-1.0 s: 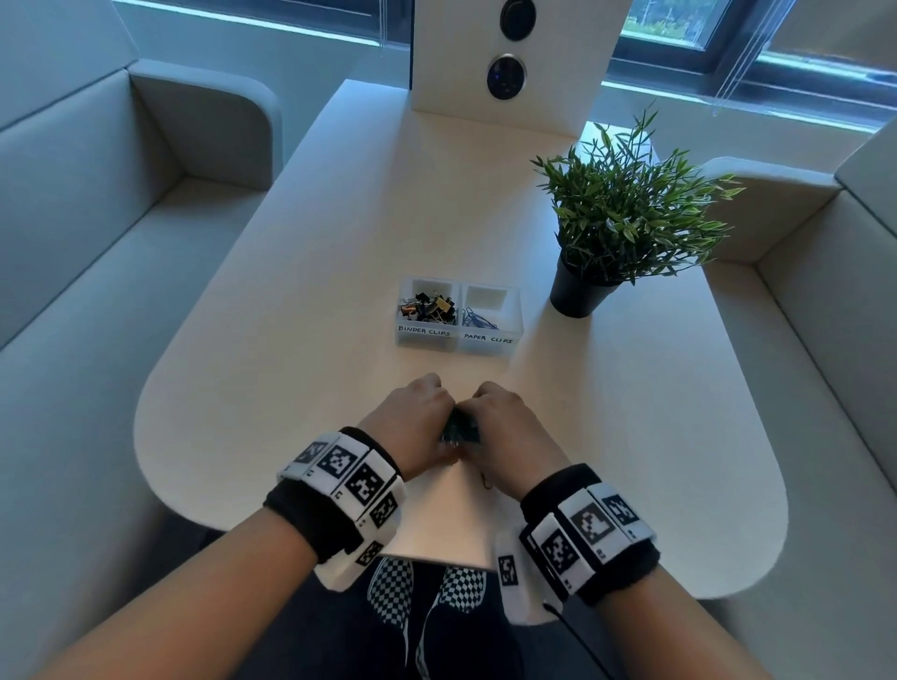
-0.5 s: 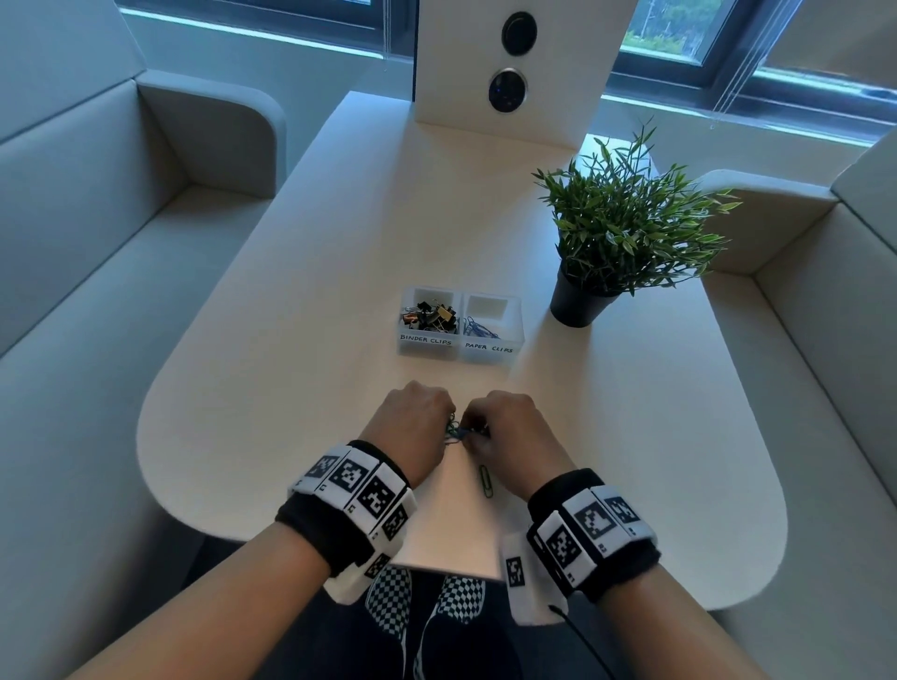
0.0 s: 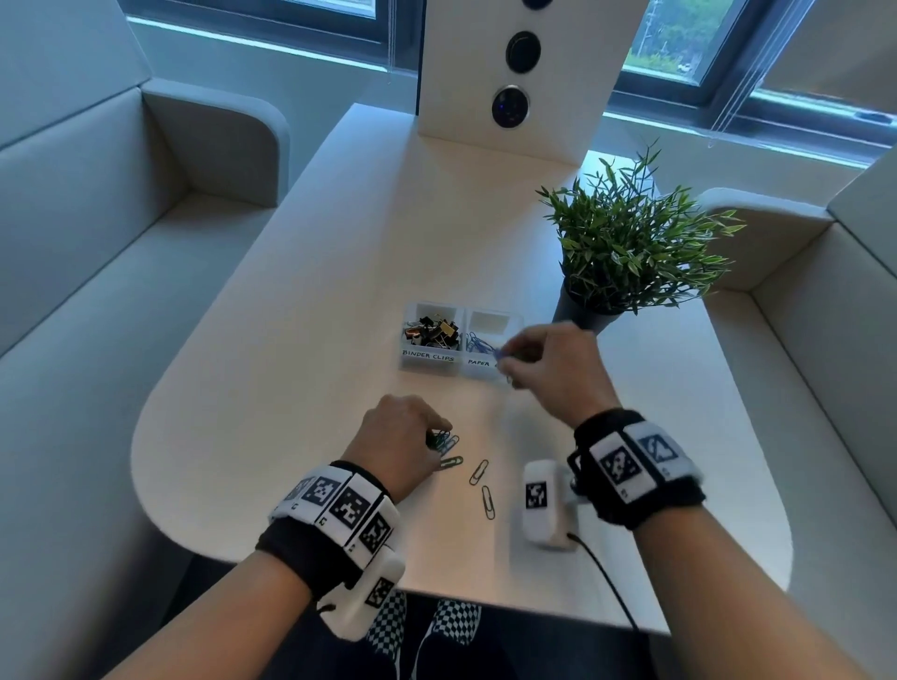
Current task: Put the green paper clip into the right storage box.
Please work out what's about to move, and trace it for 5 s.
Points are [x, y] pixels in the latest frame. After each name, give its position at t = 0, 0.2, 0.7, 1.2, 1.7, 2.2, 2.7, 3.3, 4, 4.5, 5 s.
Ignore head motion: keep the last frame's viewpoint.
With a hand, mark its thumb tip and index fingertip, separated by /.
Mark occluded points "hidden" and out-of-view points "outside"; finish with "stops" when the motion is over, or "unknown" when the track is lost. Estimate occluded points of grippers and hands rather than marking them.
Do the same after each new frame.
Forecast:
blue paper clip: [498, 356] [490, 323] hidden hidden hidden hidden hidden hidden hidden hidden hidden
bunch of paper clips: [437, 439] [434, 433] [500, 310] hidden hidden hidden hidden hidden hidden hidden hidden
green paper clip: [488, 502] [488, 502] [488, 502] [488, 499] [456, 460] hidden hidden hidden hidden hidden hidden
left hand: [439, 443]/[453, 417] [435, 446]/[452, 415] [491, 319]/[509, 301] [481, 342]/[501, 326] [436, 453]/[434, 450] [441, 443]/[436, 441] [433, 449]/[445, 449] [424, 455]/[439, 447] [491, 335]/[495, 329] [408, 452]/[422, 465] [405, 460]/[407, 470]
right hand: [499, 362]/[498, 356] [487, 326]/[488, 313] [532, 390]/[516, 375] [498, 504]/[480, 480] [475, 456]/[444, 410] [453, 453]/[447, 449] [468, 465]/[460, 471] [508, 314]/[504, 321] [450, 448]/[443, 445] [498, 337]/[497, 337] [494, 394]/[484, 393]

